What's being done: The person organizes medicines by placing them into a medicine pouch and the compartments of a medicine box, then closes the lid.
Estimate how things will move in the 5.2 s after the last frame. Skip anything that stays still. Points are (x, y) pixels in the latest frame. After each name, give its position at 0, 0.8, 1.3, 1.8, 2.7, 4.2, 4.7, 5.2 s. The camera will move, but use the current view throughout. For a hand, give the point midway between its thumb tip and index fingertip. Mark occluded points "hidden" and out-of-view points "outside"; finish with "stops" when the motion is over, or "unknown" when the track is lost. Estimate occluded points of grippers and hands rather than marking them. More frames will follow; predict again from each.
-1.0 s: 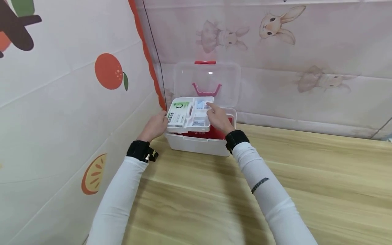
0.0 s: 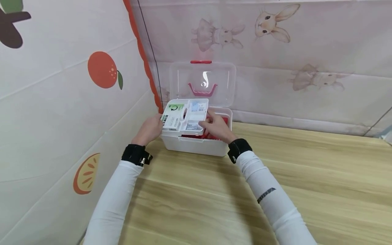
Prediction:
white first aid box with clear lid: (197, 132) (197, 132) (197, 132) (197, 132) (197, 132) (197, 125) (196, 123) (197, 116)
left hand: (160, 117) (159, 117) (160, 120) (160, 120) (159, 120) (169, 106) (170, 103) (169, 95)
right hand: (198, 116) (197, 118) (197, 120) (197, 119) (201, 122) (226, 109) (227, 108) (229, 102)

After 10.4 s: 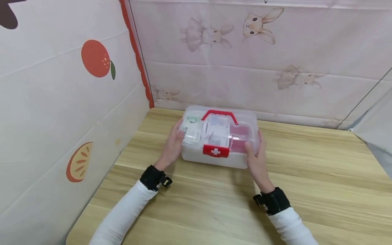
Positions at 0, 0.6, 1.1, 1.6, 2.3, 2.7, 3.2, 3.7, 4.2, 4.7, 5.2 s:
white first aid box with clear lid: (219, 137) (234, 151) (238, 153) (238, 152) stops
white compartment tray with medicines: (207, 131) (220, 144) (222, 147) stops
left hand: (180, 125) (193, 139) (205, 152) (211, 158) (213, 159) (214, 160) (213, 159) (214, 160) (221, 161) (226, 161) (226, 159)
right hand: (250, 136) (271, 151) (267, 160) (260, 164) (258, 164) (255, 165) (254, 168) (254, 168) (248, 169) (244, 163) (245, 162)

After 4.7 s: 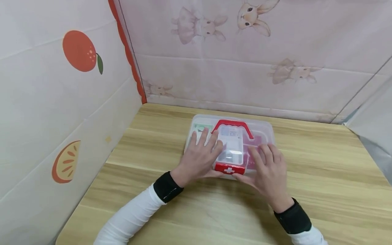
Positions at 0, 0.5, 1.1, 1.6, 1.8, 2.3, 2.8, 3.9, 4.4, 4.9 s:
white first aid box with clear lid: (231, 148) (230, 147) (230, 147) (231, 147) (230, 147) (230, 147) (230, 148) (224, 140) (209, 124) hidden
white compartment tray with medicines: (217, 144) (217, 144) (217, 144) (217, 144) (217, 144) (217, 144) (217, 144) (211, 135) (197, 119) hidden
left hand: (220, 158) (221, 157) (222, 157) (223, 157) (223, 157) (223, 157) (218, 158) (197, 150) (186, 132) unknown
right hand: (239, 161) (240, 159) (240, 159) (239, 158) (239, 158) (240, 159) (248, 164) (251, 152) (233, 130) unknown

